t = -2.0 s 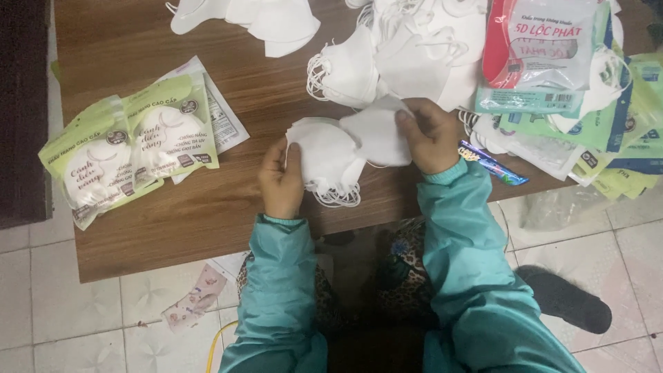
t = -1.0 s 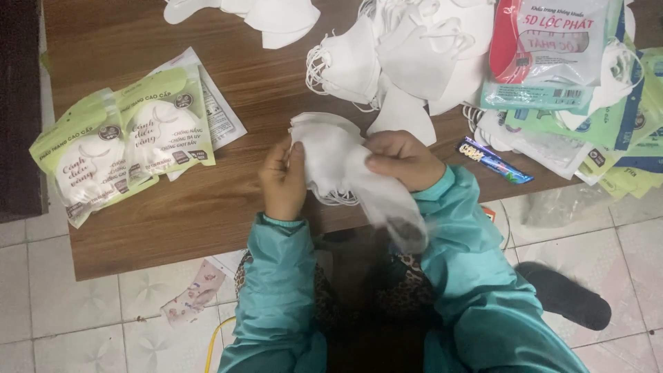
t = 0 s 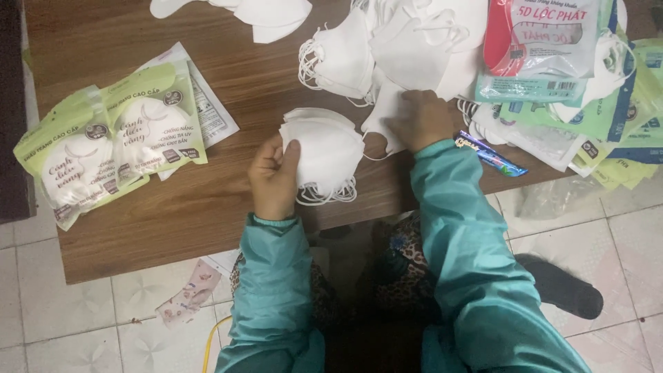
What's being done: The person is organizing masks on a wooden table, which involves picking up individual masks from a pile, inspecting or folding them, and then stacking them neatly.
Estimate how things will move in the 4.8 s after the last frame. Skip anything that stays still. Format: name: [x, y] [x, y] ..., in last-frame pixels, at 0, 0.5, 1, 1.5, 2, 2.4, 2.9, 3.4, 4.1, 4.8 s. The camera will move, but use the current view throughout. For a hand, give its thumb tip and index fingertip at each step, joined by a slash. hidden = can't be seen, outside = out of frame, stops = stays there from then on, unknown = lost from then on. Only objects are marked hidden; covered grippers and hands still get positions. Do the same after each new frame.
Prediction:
white face mask: [392, 116] [392, 117] [395, 121] [339, 157] [331, 151] [332, 153] [337, 157] [335, 155] [334, 160] [317, 144]
left hand: [291, 144]/[290, 133] [296, 145]/[295, 134] [289, 142]/[289, 130] [311, 148]/[313, 137] [301, 169]/[283, 154] [287, 170]/[259, 153] [315, 149]/[270, 119] [337, 133]/[283, 88] [325, 146]/[329, 120] [301, 134]/[304, 119]
right hand: [393, 122]/[405, 98] [391, 125]/[408, 100] [383, 119]/[399, 93] [333, 167]/[338, 109] [326, 154]/[334, 134] [331, 159]/[339, 138] [330, 158]/[338, 142] [328, 155]/[337, 134] [332, 165]/[336, 144] [424, 56]/[421, 31]

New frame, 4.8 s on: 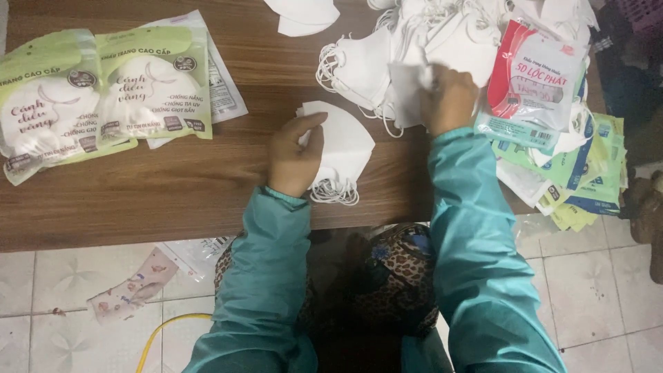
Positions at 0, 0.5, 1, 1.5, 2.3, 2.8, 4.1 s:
white face mask: [408, 93] [389, 127] [378, 124] [377, 124] [388, 118] [390, 116] [355, 145]
left hand: [318, 132]/[325, 118] [313, 122]/[317, 111] [312, 123]/[316, 113] [311, 122]/[316, 113] [313, 124]/[319, 115] [314, 125]/[319, 117] [314, 118]/[324, 119]
right hand: [429, 89]/[431, 67] [411, 142]/[413, 123] [390, 134]/[396, 108] [386, 135]/[396, 107] [392, 128]/[407, 106] [404, 110]/[410, 98] [368, 120]/[366, 115]

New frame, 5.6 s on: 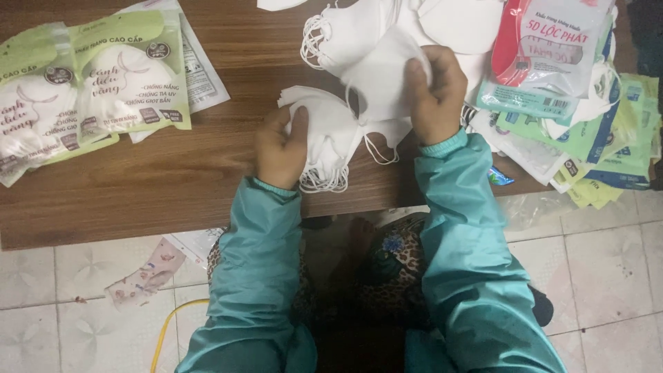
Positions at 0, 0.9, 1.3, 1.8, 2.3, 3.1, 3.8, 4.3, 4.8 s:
white face mask: [385, 79] [342, 139] [340, 144] [336, 135] [335, 134] hidden hidden hidden hidden
white face mask: [387, 128] [387, 128] [387, 128] [392, 105] [388, 110] [403, 152] [363, 146] [354, 134] [353, 132]
left hand: [302, 115]/[303, 106] [303, 110]/[320, 116] [312, 113]/[323, 120] [306, 110]/[318, 115] [304, 111]/[316, 113] [299, 107]/[313, 113] [309, 118]/[315, 115] [303, 115]/[300, 107] [301, 114]/[299, 105]
right hand: [412, 64]/[412, 56] [344, 113]/[341, 106] [341, 120]/[339, 112] [381, 110]/[395, 80] [395, 92]/[391, 86] [372, 111]/[372, 106] [336, 115]/[335, 111] [424, 80]/[422, 56] [441, 73]/[449, 39]

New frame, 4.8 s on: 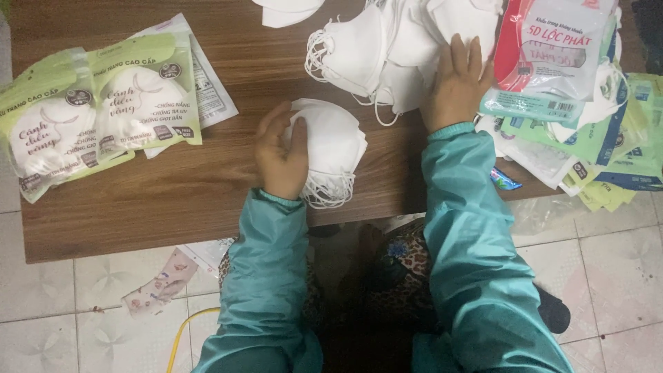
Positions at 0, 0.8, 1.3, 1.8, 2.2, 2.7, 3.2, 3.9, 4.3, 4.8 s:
white face mask: [448, 62] [390, 116] [345, 145] [342, 146] [329, 139] [327, 127] [324, 131] [336, 157] [358, 149] [361, 168]
left hand: [301, 125]/[299, 116] [298, 123]/[299, 111] [298, 120]/[312, 116] [301, 122]/[311, 117] [282, 120]/[290, 116] [262, 121]/[274, 114] [276, 118]/[288, 113] [300, 121]/[309, 118] [294, 120]/[303, 115] [319, 130]/[326, 124]
right hand: [440, 80]/[446, 47] [417, 92]/[419, 76] [361, 115]/[358, 109] [346, 125]/[342, 110] [348, 135]/[347, 106] [361, 112]/[363, 97] [346, 121]/[353, 100] [330, 134]/[331, 123] [372, 107]/[376, 100] [353, 136]/[352, 127]

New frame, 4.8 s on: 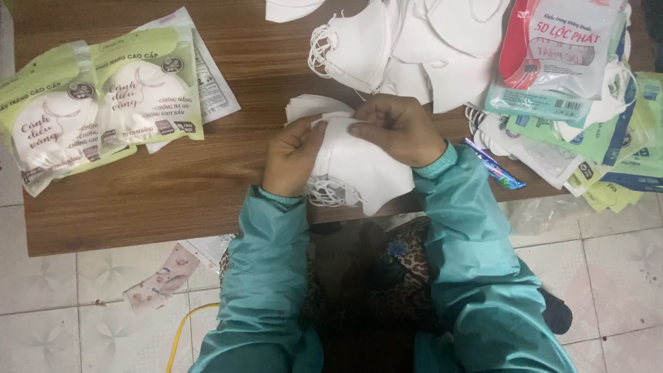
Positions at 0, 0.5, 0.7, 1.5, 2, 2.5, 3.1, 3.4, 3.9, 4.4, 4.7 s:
white face mask: [363, 164] [364, 164] [364, 164] [370, 147] [350, 154] [343, 149] [338, 135] [340, 146] [349, 144] [289, 103] [271, 99]
left hand: [321, 125]/[328, 119] [339, 134]/[337, 125] [332, 131]/[334, 126] [299, 115]/[304, 110] [318, 121]/[328, 123] [320, 124]/[325, 121] [277, 113]/[291, 107] [313, 118]/[330, 117] [340, 135]/[344, 115] [267, 114]/[259, 96] [245, 112]/[237, 95]
right hand: [356, 132]/[355, 123] [356, 132]/[357, 123] [355, 133]/[355, 122] [374, 118]/[378, 108] [350, 130]/[352, 121] [347, 129]/[351, 112] [372, 113]/[370, 108] [349, 121]/[346, 116] [359, 113]/[356, 106] [365, 101]/[362, 95] [303, 173]/[313, 151]

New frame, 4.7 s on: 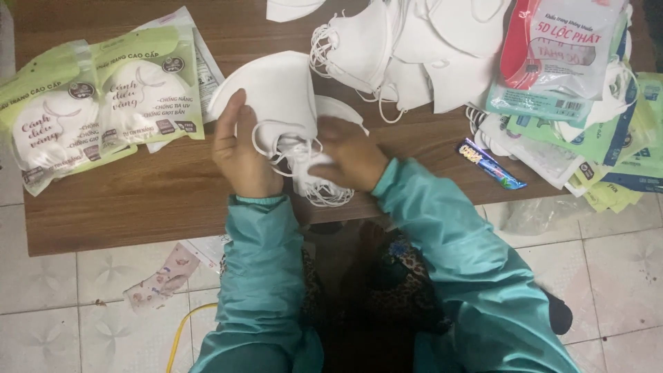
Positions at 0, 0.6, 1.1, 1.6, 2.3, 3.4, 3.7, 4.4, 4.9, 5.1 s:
stack of white face masks: [329, 153] [382, 126] [382, 125] [382, 135] [382, 135] [391, 120] [392, 127] [395, 101] stops
white face mask: [273, 97] [304, 114] [311, 119] [314, 121] [307, 115] [303, 117] [305, 120] [334, 133] stops
white face mask: hidden hidden [384, 115] [386, 127] [339, 139] [319, 123] [320, 126] hidden hidden hidden
white face mask: hidden hidden hidden hidden hidden [395, 116] [401, 133] [353, 153] stops
left hand: [247, 110]/[239, 93] [283, 111]/[283, 98] [297, 112]/[300, 102] [305, 115]/[308, 107] [312, 117]/[317, 119] [288, 107]/[296, 110] [293, 109]/[301, 113] [327, 127]/[336, 132] [333, 132]/[341, 136] [335, 133]/[341, 134]
right hand: [304, 172]/[315, 150] [375, 148]/[369, 118] [384, 137]/[385, 100] [396, 130]/[393, 106] [357, 123]/[362, 94] [398, 134]/[407, 111] [408, 129]/[414, 109] [358, 137]/[362, 129] [353, 143]/[357, 134] [352, 144]/[355, 134]

